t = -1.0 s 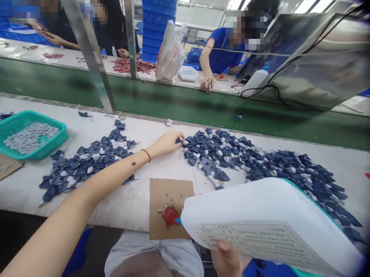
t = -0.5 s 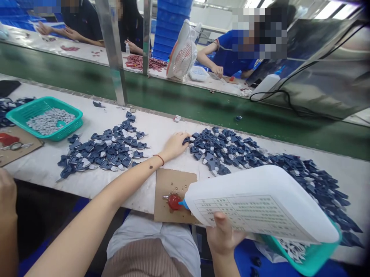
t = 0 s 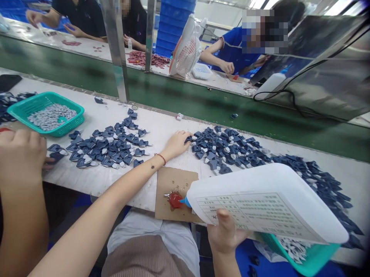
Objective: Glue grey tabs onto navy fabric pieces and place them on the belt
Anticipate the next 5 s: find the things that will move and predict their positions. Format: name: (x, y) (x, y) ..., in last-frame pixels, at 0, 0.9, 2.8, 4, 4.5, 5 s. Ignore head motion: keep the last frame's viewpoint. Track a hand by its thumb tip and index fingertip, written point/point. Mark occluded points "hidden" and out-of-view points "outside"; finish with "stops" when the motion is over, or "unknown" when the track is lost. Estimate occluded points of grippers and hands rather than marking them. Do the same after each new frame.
navy piece with grey tip: (234, 115) (234, 115) (234, 115) (230, 180) (225, 207) (210, 202)
right hand: (211, 198)/(231, 182) (221, 197)/(250, 184) (240, 99)/(237, 90) (215, 190)/(215, 171) (284, 203)/(276, 200) (273, 203)/(263, 197)

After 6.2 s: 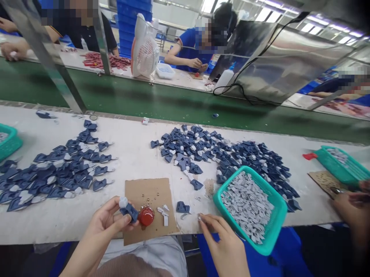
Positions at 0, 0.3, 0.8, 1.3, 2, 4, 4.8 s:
navy piece with grey tip: (129, 210) (120, 212) (119, 218) (139, 216) (144, 220) hidden hidden
navy piece with grey tip: (216, 115) (216, 115) (216, 115) (216, 115) (216, 115) (164, 107) (169, 145)
small grey tab: (199, 216) (176, 217) (146, 218) (148, 216) (150, 224) hidden hidden
left hand: (135, 209)/(133, 205) (127, 211)/(125, 209) (126, 218)/(124, 214) (143, 218)/(140, 211) (151, 225)/(154, 209) (166, 107)/(165, 103) (172, 149)/(172, 144)
right hand: (203, 221)/(199, 217) (181, 219)/(178, 218) (151, 216)/(143, 219) (148, 217)/(149, 212) (148, 227)/(154, 222) unknown

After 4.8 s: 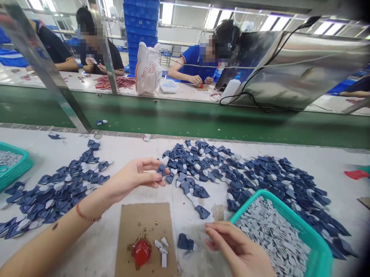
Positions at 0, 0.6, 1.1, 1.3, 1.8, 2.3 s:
navy piece with grey tip: (162, 169) (117, 257) (105, 252) (100, 256) (76, 264) (62, 273)
small grey tab: hidden (184, 214) (186, 217) (186, 218) (139, 253) (136, 254)
left hand: (164, 174)/(166, 167) (138, 245)/(140, 232) (128, 239)/(131, 230) (123, 234)/(129, 231) (115, 245)/(119, 233) (113, 252)/(114, 243)

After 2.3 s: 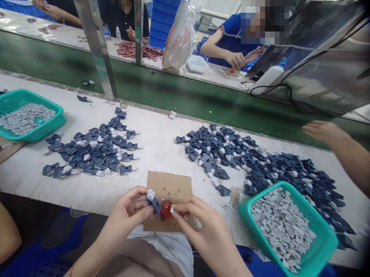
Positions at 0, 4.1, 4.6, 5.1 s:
navy piece with grey tip: (154, 202) (201, 98) (167, 96) (136, 76)
small grey tab: (172, 210) (194, 109) hidden hidden
left hand: (156, 204)/(152, 199) (192, 101)/(192, 98) (169, 89)/(167, 89) (268, 192)/(250, 186)

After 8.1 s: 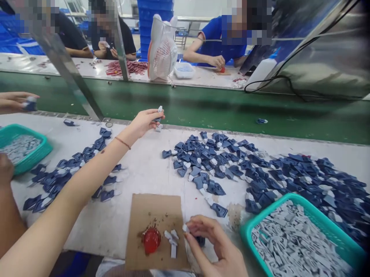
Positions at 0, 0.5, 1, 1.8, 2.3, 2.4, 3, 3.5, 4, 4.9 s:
navy piece with grey tip: (158, 115) outside (88, 250) (88, 251) (121, 271) (122, 271) (129, 272) (129, 266) (136, 253) (153, 225)
small grey tab: hidden (219, 275) (155, 256) (145, 247) (145, 259) (144, 262) (146, 268) (147, 264) (147, 257) (148, 220)
left hand: (163, 112)/(164, 115) outside (109, 223)/(123, 210) (109, 236)/(111, 227) (135, 265)/(133, 252) (136, 266)/(134, 253) (141, 265)/(141, 256) (142, 253)/(143, 237) (149, 251)/(153, 222) (151, 216)/(149, 189)

